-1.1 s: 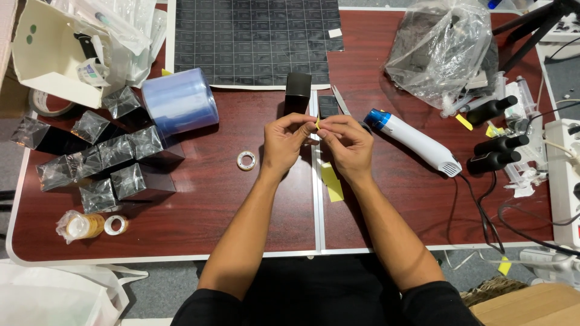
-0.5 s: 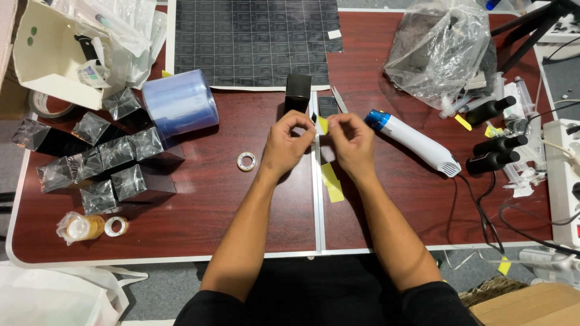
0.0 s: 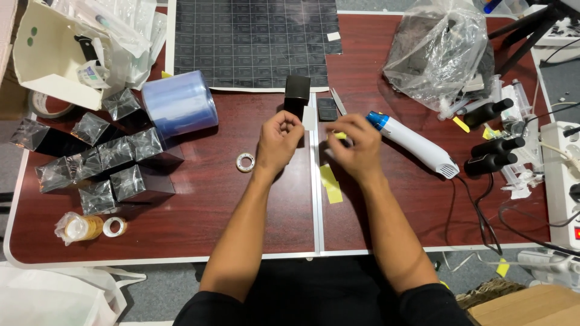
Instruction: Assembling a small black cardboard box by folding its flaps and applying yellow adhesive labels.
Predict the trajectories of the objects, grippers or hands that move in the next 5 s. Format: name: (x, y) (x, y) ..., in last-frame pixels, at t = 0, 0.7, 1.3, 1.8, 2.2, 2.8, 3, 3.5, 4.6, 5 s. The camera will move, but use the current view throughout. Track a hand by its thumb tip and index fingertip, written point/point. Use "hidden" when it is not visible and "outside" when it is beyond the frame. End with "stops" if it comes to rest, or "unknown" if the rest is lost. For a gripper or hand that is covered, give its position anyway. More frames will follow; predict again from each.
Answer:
small black cardboard box: (296, 94) (296, 94) (310, 112) (320, 122) stops
black adhesive label: (308, 118) (336, 114) (339, 120) (321, 126) stops
left hand: (299, 131)/(301, 128) (292, 119)/(262, 76) (310, 122)/(288, 86) (316, 128)/(309, 95) (308, 121)/(307, 96) (310, 121)/(308, 97) (311, 121)/(309, 97) (309, 121)/(309, 98) (314, 122)/(308, 101) (310, 119)/(308, 97)
right hand: (330, 130)/(328, 127) (348, 115)/(348, 115) (348, 118)/(352, 118) (325, 123)/(332, 120) (323, 121)/(329, 119) (322, 121)/(330, 120) (322, 122)/(330, 120) (323, 121)/(330, 120) (325, 117)/(332, 118) (326, 116)/(335, 121)

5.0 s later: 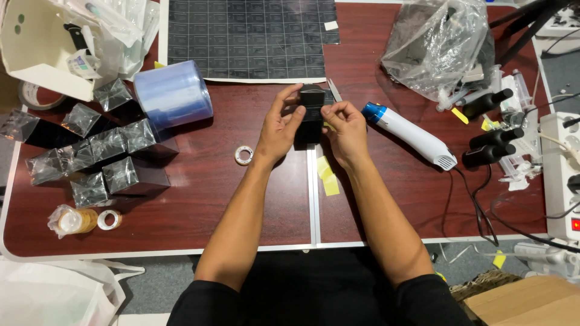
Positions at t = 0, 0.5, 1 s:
right hand: (320, 107)/(329, 111) (322, 108)/(322, 104) (319, 118)/(329, 89)

